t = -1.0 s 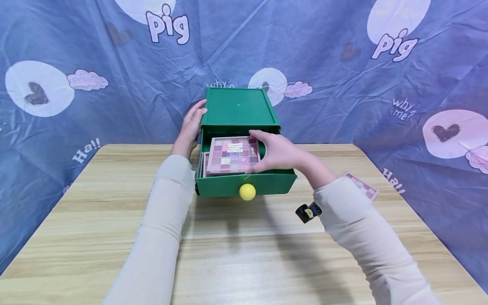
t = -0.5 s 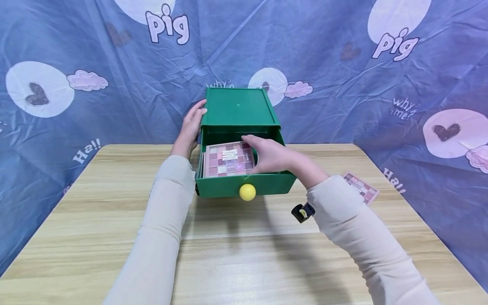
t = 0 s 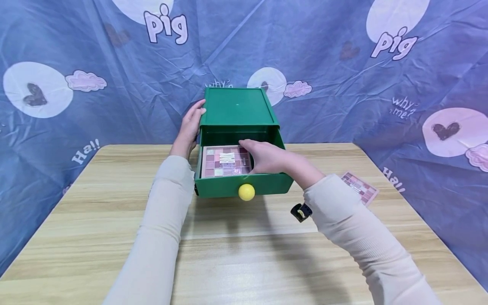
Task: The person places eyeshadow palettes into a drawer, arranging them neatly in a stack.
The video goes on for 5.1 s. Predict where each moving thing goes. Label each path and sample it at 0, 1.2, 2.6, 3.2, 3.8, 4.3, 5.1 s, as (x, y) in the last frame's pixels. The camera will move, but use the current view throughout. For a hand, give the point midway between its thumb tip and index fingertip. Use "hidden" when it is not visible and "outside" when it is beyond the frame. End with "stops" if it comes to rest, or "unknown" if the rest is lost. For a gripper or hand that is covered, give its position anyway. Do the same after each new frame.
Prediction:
right hand: (245, 159) (263, 137) (355, 154) (366, 170) (367, 185) (366, 194) (370, 199)

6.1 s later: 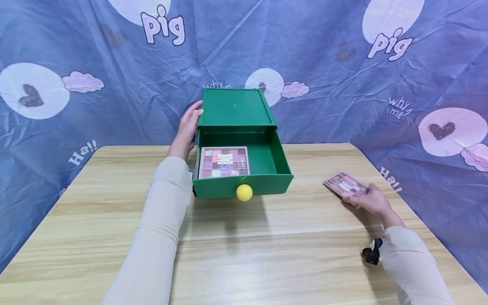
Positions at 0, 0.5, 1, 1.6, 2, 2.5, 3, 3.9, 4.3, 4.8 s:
pink eyeshadow palette: (346, 186) (336, 179) (330, 168) (327, 151) (325, 142) (318, 132) (304, 130) (272, 138) (252, 142) (238, 153)
right hand: (366, 192) (355, 184) (352, 172) (350, 153) (350, 144) (339, 138) (325, 132) (293, 137) (273, 141) (257, 148)

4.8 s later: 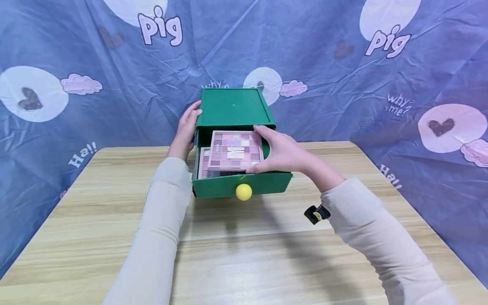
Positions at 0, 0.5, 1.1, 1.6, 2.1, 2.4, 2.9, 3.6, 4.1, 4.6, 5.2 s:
pink eyeshadow palette: (236, 152) (231, 157) (226, 158) (222, 159) stops
green drawer with yellow knob: (242, 172) (242, 172) (242, 172) (242, 172) (242, 172) (242, 172) (242, 172) (242, 172) (242, 172) (241, 170) (241, 159)
right hand: (255, 147) (250, 152) (244, 155) (242, 155) (240, 148) (243, 138) (239, 165) (245, 214) (246, 202) (242, 199) (243, 188)

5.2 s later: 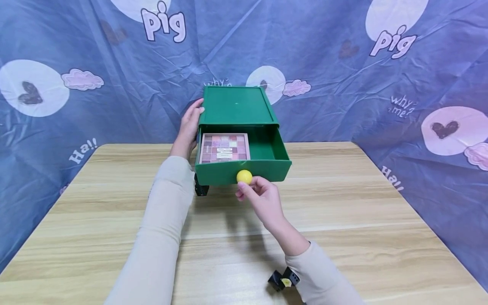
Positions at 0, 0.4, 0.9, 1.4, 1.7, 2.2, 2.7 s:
green drawer with yellow knob: (243, 158) (244, 150) (240, 135) (239, 128) stops
right hand: (245, 188) (244, 177) (240, 156) (239, 148) stops

